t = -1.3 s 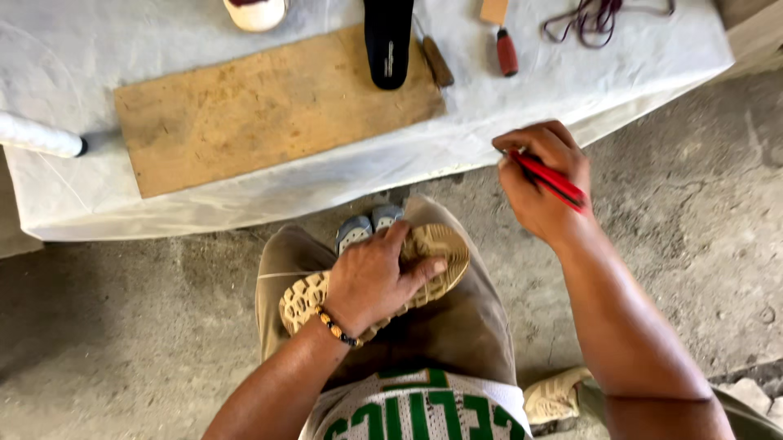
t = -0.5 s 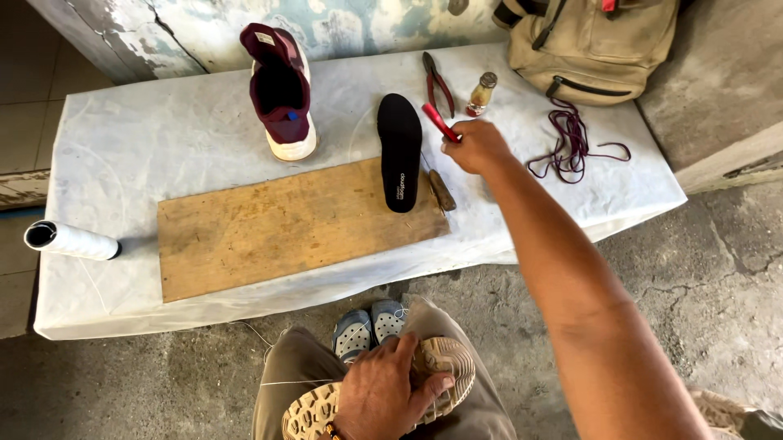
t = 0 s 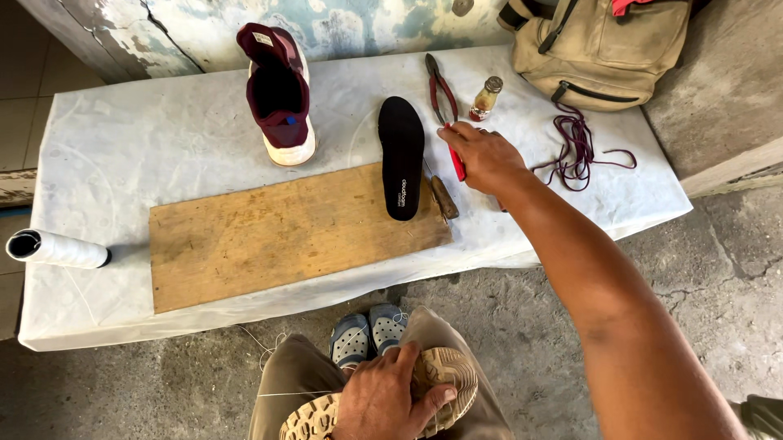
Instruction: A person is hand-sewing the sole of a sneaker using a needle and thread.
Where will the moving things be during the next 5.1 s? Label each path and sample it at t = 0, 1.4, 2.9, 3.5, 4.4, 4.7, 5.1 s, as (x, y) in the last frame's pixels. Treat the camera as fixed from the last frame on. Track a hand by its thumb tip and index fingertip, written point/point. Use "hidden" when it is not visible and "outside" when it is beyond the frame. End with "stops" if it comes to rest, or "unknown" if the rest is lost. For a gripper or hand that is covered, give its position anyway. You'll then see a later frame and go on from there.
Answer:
maroon sneaker with cream sole: (428, 386) (415, 390) (369, 404) (364, 396) (382, 437) (377, 431) (377, 430)
wooden-handled stitching awl: (442, 193) (442, 193) (439, 188) (460, 210) (452, 408) outside outside
left hand: (452, 387)/(415, 352) (430, 389)/(411, 341) (347, 409)/outside (339, 408)/(357, 403) outside outside/(380, 424) outside/(377, 422)
right hand: (469, 170)/(441, 131) (471, 269)/(464, 256) (435, 193)/(441, 177) (449, 209)/(450, 200) (447, 433)/(432, 409) outside/(449, 427) outside

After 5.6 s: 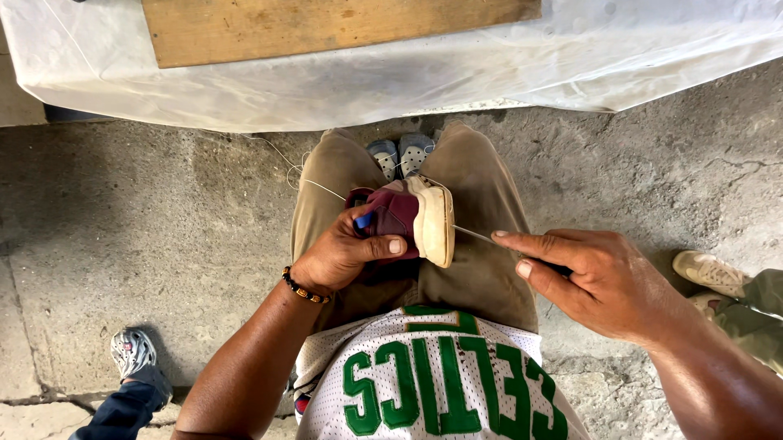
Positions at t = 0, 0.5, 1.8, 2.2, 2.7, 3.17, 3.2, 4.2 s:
maroon sneaker with cream sole: (409, 219) (426, 224) (428, 211) (432, 200) (442, 209) (432, 208) (432, 208) (441, 214)
wooden-handled stitching awl: (529, 255) (539, 250) (523, 207) (516, 189) (505, 205) (510, 203) (509, 202) (504, 210)
white sewing thread: (319, 186) (319, 186) (319, 186) (316, 188) (318, 192) (351, 210) (355, 216) (331, 200)
left hand: (400, 246)/(410, 215) (430, 253)/(432, 237) (424, 262)/(431, 211) (317, 183)/(323, 185) (435, 205)/(442, 216) (325, 212)/(333, 207) (321, 211)/(331, 210) (436, 225)/(443, 232)
right hand: (525, 268)/(498, 235) (564, 274)/(523, 237) (514, 225)/(498, 203) (528, 196)/(507, 180) (504, 212)/(515, 217) (498, 215)/(523, 220) (497, 214)/(521, 221) (497, 220)/(524, 229)

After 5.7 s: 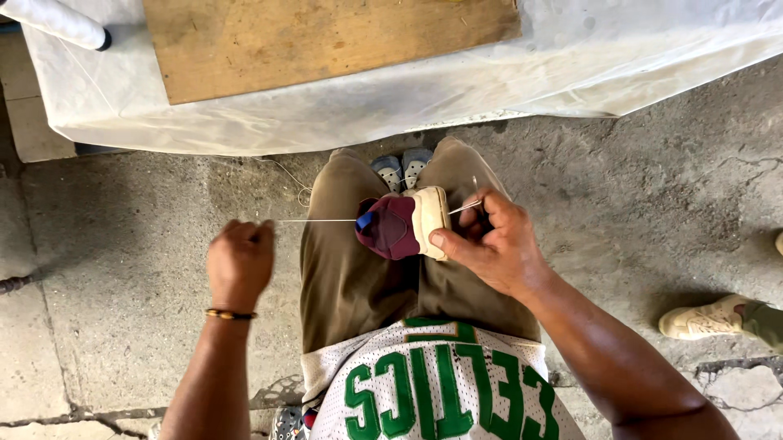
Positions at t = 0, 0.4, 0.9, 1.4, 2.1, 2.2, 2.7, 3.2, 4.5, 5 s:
maroon sneaker with cream sole: (404, 225) (400, 227) (398, 225) (402, 228) (404, 229) (401, 229) (404, 244) stops
wooden-handled stitching awl: (482, 214) (467, 218) (487, 228) (495, 224) (569, 254) (619, 246) outside (502, 180) (577, 150) (483, 196)
white sewing thread: (312, 220) (326, 228) (448, 213) (457, 210) (502, 199) (528, 179) (515, 138) (461, 164) (504, 141) (465, 177)
left hand: (272, 227)/(263, 251) (307, 228)/(285, 198) (361, 233)/(370, 190) (364, 225)/(377, 203) (358, 218)/(370, 194) (350, 204)/(363, 182) (481, 176)/(470, 180) (493, 93)/(483, 112) (373, 174)/(386, 163) (343, 236)/(345, 233)
right hand: (436, 236)/(465, 225) (466, 231)/(458, 219) (479, 231)/(466, 224) (478, 223)/(469, 217) (564, 217)/(538, 220) (629, 190)/(589, 196) outside/(773, 32) (471, 180)/(470, 185) (564, 158)/(573, 146) (476, 204)/(466, 204)

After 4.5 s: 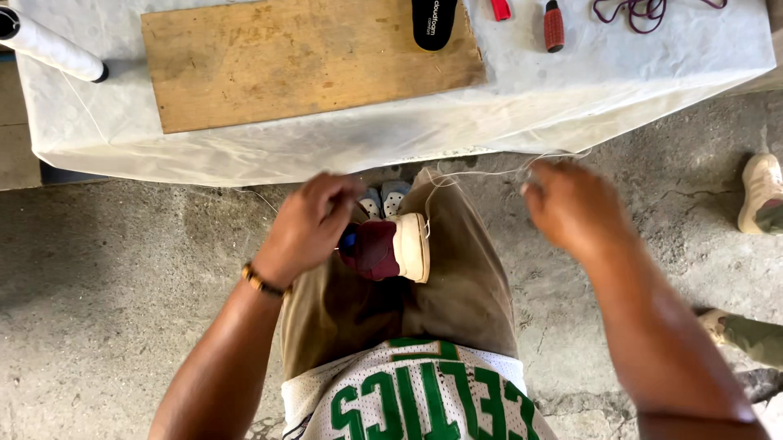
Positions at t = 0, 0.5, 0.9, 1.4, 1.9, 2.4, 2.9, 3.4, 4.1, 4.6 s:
wooden-handled stitching awl: (533, 181) (455, 220) (477, 236) (442, 231) (438, 234) (491, 218) (528, 262) (494, 263) (492, 265) (479, 252)
white sewing thread: (471, 172) (436, 204) (436, 219) (431, 208) (432, 209) (439, 210) (469, 219) (446, 203) stops
left hand: (355, 199)/(366, 189) (324, 258)/(326, 255) (326, 259)/(327, 257) (341, 258)/(325, 267) (304, 263)/(295, 285) (315, 254)/(289, 242) (391, 254)/(391, 241) (382, 255)/(391, 227) (381, 256)/(388, 227) (404, 262)/(408, 230)
right hand: (523, 187)/(531, 178) (448, 227)/(439, 227) (475, 247)/(461, 246) (412, 260)/(451, 246) (414, 257)/(448, 252) (481, 201)/(484, 179) (526, 273)/(524, 260) (490, 273)/(467, 241) (485, 273)/(462, 248) (503, 272)/(473, 248)

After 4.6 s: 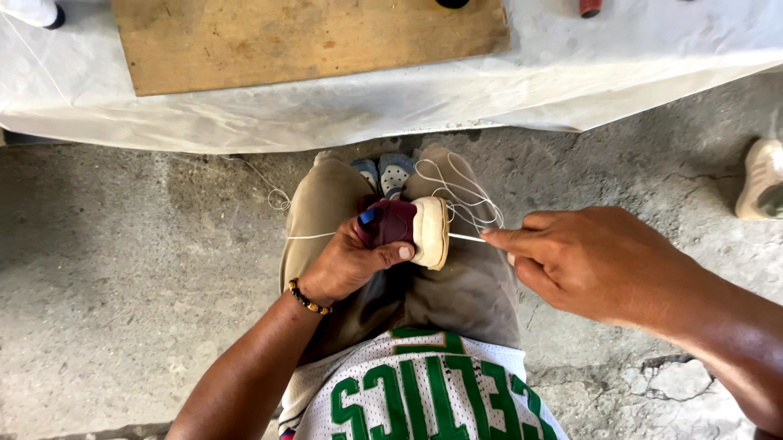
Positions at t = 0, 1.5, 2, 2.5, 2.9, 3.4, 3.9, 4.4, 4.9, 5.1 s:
maroon sneaker with cream sole: (406, 230) (413, 224) (417, 219) (425, 224) (421, 226) (423, 234) (425, 227) (414, 230) (395, 224) (395, 228)
wooden-handled stitching awl: (492, 242) (466, 224) (479, 212) (483, 218) (473, 225) (474, 227) (499, 220) (574, 225) (456, 213) (463, 220)
white sewing thread: (462, 199) (462, 199) (373, 224) (299, 238) (305, 235) (304, 238) (481, 211) (525, 199) (296, 217) (302, 216)
left hand: (410, 250)/(414, 214) (418, 247)/(422, 215) (353, 231)/(352, 213) (391, 229)/(398, 226) (408, 228)/(408, 244) (416, 232)/(412, 251) (414, 228)/(401, 251) (401, 217)/(396, 236) (247, 219)/(232, 241) (256, 212)/(242, 233)
right hand: (518, 266)/(485, 237) (477, 231)/(457, 225) (491, 223)/(476, 210) (497, 223)/(490, 221) (473, 240)/(490, 241) (472, 243)/(493, 238) (467, 239)/(525, 236) (579, 173)/(574, 204) (418, 233)/(446, 229) (435, 240)/(450, 237)

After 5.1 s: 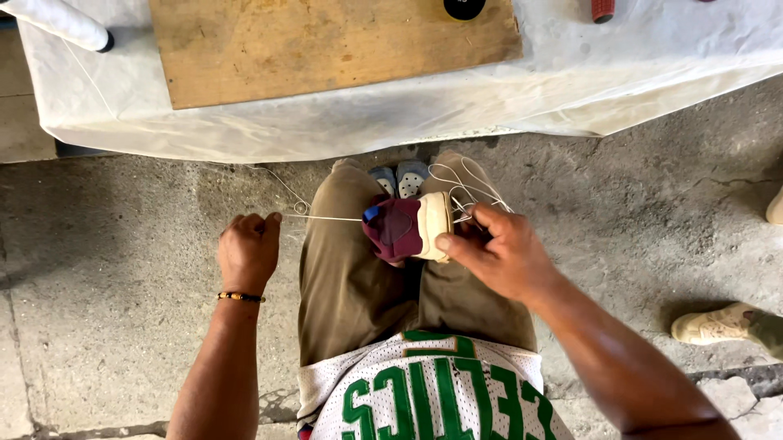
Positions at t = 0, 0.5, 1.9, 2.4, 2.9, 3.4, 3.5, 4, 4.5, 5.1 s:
maroon sneaker with cream sole: (407, 227) (415, 251) stops
wooden-handled stitching awl: (477, 222) (486, 223) (523, 219) (604, 205) outside (552, 198) (534, 205) (457, 190) (516, 200) (446, 190)
white sewing thread: (321, 218) (459, 215) (510, 186) (514, 182) (525, 163) (476, 192) (450, 203) (347, 221) stops
left hand: (279, 217)/(265, 237) (318, 215)/(312, 189) (524, 138)/(506, 157) (434, 110)/(427, 124) (503, 183)/(502, 189) (526, 100)/(532, 76) (457, 118)/(474, 111) (355, 231)/(359, 206) (340, 219)/(337, 215) (331, 216)/(329, 218)
right hand: (449, 242)/(464, 239) (488, 225)/(476, 218) (493, 234)/(486, 223) (611, 131)/(597, 133) outside (517, 203)/(527, 202) (504, 217)/(514, 194) (450, 204)/(419, 187) (483, 187)/(476, 190) (449, 201)/(436, 202)

